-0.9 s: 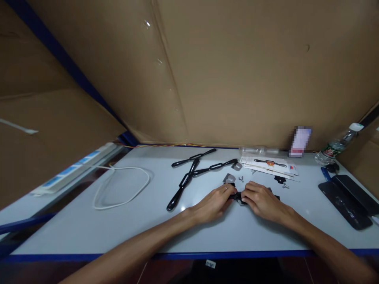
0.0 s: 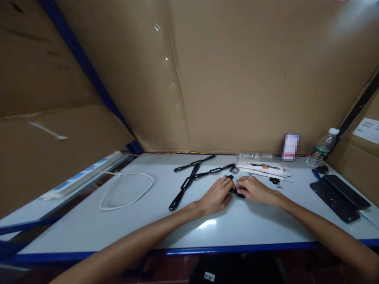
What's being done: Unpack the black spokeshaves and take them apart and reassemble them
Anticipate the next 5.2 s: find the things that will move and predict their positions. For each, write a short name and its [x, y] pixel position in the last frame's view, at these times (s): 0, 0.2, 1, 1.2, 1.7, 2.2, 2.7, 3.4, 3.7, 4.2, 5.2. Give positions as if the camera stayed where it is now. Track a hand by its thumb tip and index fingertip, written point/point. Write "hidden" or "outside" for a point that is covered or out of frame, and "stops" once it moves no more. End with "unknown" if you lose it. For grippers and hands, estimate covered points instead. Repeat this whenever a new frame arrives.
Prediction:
left hand: [229, 195]/[235, 192] [232, 196]/[237, 195] [229, 197]/[239, 199] [229, 196]/[238, 198] [230, 196]/[238, 199] [228, 195]/[238, 198] [228, 195]/[238, 197] [229, 196]/[235, 195] [229, 196]/[236, 194] [228, 196]/[235, 191] [227, 197]/[239, 192]
right hand: [240, 190]/[240, 195] [239, 191]/[240, 195] [241, 194]/[237, 196] [243, 194]/[238, 198] [242, 196]/[237, 203] [239, 194]/[238, 199] [245, 196]/[237, 200] [240, 193]/[237, 197] [241, 193]/[241, 197] [240, 192]/[246, 201] [250, 198]/[251, 196]

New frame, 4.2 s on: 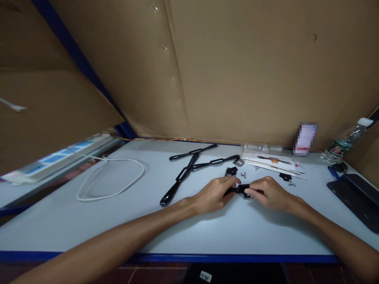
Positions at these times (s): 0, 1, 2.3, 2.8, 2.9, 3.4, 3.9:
left hand: [232, 192]/[241, 186] [231, 193]/[245, 188] [223, 198]/[245, 196] stops
right hand: [246, 188]/[253, 199] [257, 195]/[259, 194] [247, 184]/[255, 198] [247, 184]/[258, 200] [249, 181]/[260, 198] [246, 192]/[247, 193] [246, 183]/[258, 200]

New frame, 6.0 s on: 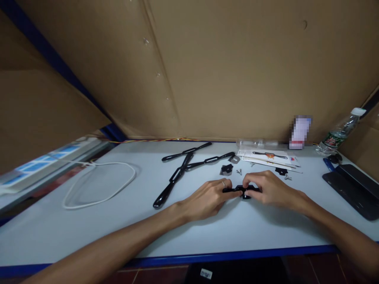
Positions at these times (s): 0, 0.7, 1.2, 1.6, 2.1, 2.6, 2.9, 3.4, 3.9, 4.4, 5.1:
left hand: [220, 196]/[242, 193] [221, 197]/[242, 194] [221, 196]/[242, 195] [221, 196]/[241, 196] [227, 194]/[235, 188] [228, 193]/[233, 194] [231, 194]/[234, 193] [235, 197]/[228, 198] stops
right hand: [247, 191]/[245, 191] [248, 193]/[244, 195] [246, 197]/[248, 196] [253, 172]/[255, 177] [254, 196]/[260, 197] [252, 196]/[259, 199] [251, 196]/[259, 199] [250, 196]/[259, 199] [249, 195]/[250, 190] [244, 197]/[249, 198] [242, 198]/[249, 198]

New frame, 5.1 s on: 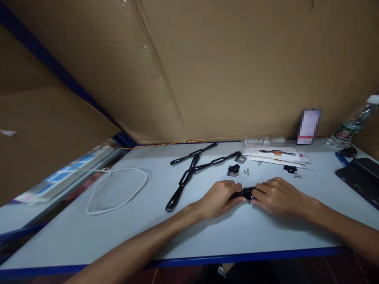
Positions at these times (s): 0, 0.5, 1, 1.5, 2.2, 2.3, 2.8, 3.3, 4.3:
left hand: [246, 199]/[237, 198] [246, 198]/[235, 200] [246, 197]/[235, 200] [245, 196]/[235, 200] [243, 196]/[235, 199] [243, 196]/[235, 198] [241, 195]/[235, 197] [240, 193]/[233, 192] [238, 190]/[232, 189]
right hand: [251, 199]/[258, 199] [252, 198]/[257, 199] [254, 196]/[254, 199] [260, 201]/[251, 200] [268, 188]/[262, 186] [269, 189]/[265, 190] [264, 189]/[264, 190] [261, 186]/[260, 186] [264, 184]/[257, 184]

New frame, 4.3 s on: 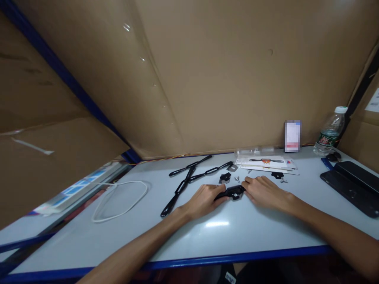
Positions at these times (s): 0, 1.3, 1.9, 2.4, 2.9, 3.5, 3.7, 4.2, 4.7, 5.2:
black spokeshave: [235, 192] [174, 164] [176, 164] [175, 165] stops
black spokeshave: [211, 170] [211, 170] [211, 170] [211, 170] [211, 170] [210, 170] [208, 165] [236, 195] stops
left hand: [228, 196]/[223, 196] [170, 170]/[166, 173] [170, 170]/[169, 170] [168, 166]/[165, 162] [207, 176]/[207, 171] [203, 176]/[204, 176] [202, 172]/[202, 174] [228, 198]/[222, 203] [228, 202]/[223, 204] [228, 202]/[223, 204]
right hand: [251, 189]/[246, 190] [247, 172]/[243, 168] [263, 163]/[265, 168] [283, 183]/[286, 180] [284, 184]/[285, 182] [286, 183]/[281, 184] [285, 183]/[281, 185] [282, 181]/[278, 183] [272, 175]/[267, 176] [269, 193]/[261, 183]

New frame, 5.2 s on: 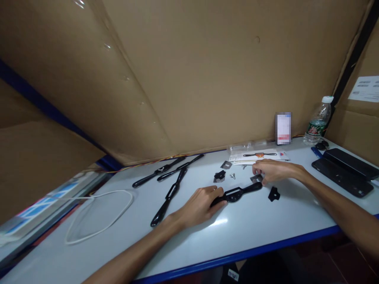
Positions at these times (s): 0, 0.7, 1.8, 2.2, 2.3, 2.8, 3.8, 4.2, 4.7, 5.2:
black spokeshave: [233, 194] [233, 194] [236, 200] [236, 202] [236, 202] [236, 199] stops
slotted steel spokeshave blade: [256, 179] [259, 179] [235, 188] [236, 192] [236, 192] [236, 199] [238, 203] stops
right hand: [265, 186]/[257, 177] [265, 187]/[258, 176] [237, 187]/[230, 185] [235, 192]/[231, 194] [234, 192]/[232, 195] [239, 209]/[235, 201] [240, 213]/[234, 198] [240, 212]/[234, 199] [240, 214]/[234, 198] [257, 163]/[257, 163]

